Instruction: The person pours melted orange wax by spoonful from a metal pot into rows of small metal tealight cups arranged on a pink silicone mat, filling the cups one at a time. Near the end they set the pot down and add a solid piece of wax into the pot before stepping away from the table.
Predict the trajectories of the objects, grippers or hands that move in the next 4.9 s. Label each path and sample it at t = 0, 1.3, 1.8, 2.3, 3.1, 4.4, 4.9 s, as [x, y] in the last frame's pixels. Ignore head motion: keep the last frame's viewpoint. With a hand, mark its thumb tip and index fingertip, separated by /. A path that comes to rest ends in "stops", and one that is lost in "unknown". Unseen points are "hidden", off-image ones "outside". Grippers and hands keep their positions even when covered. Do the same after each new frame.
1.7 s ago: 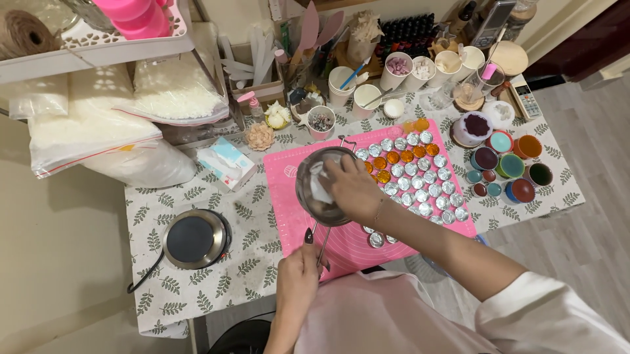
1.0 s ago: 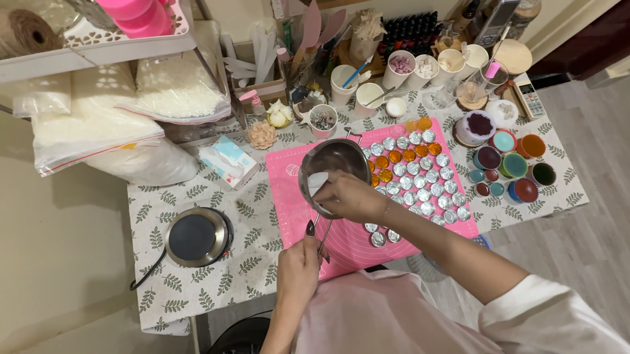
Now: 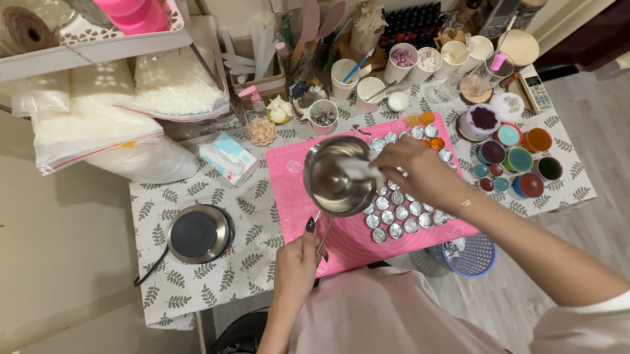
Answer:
steel melting pot with wire handle: [341, 176] [346, 183] [348, 182] [350, 184] [344, 187] [296, 183] [239, 189]
crumpled white tissue: [361, 170] [340, 201] [348, 192] [342, 191] [328, 192] [296, 200] [327, 169]
left hand: [311, 229]/[321, 254] [318, 241]/[324, 252] [319, 241]/[326, 254] [322, 241]/[328, 257] [316, 243]/[323, 257] [272, 242]/[283, 257] [239, 262]/[254, 265]
right hand: [385, 174]/[374, 168] [353, 202]/[352, 202] [382, 183]/[376, 172] [359, 196]/[352, 194] [342, 201]/[333, 197] [310, 213]/[299, 210] [338, 179]/[329, 173]

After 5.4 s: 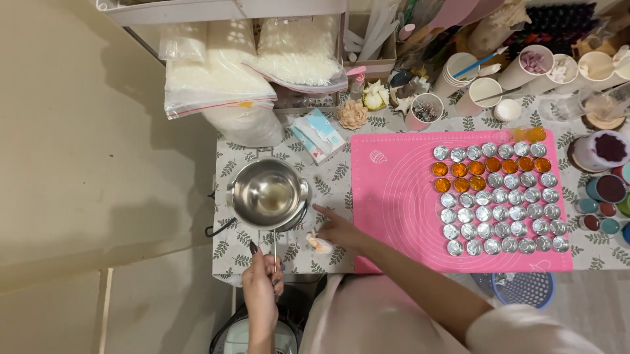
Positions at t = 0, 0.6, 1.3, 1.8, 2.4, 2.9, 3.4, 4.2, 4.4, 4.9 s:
steel melting pot with wire handle: [267, 195] [260, 193] [263, 197] [264, 196] [326, 196] [335, 218] [313, 233] [581, 291] hidden hidden
crumpled white tissue: [318, 243] [304, 253] [305, 254] [302, 252] [402, 223] [445, 255] [486, 260] [567, 348] [535, 335] [526, 306]
left hand: [257, 251]/[278, 266] [249, 251]/[272, 267] [250, 255]/[271, 270] [249, 254]/[268, 268] [300, 248]/[316, 269] [312, 262]/[330, 283] [288, 275]/[309, 294] [622, 276]/[614, 262] [568, 260]/[563, 246] outside
right hand: [320, 237]/[315, 210] [309, 248]/[309, 215] [311, 249]/[313, 209] [307, 248]/[311, 212] [413, 222]/[404, 207] [461, 251]/[452, 239] [503, 259]/[492, 245] outside/[569, 353] [547, 346]/[541, 344] [529, 332]/[531, 329]

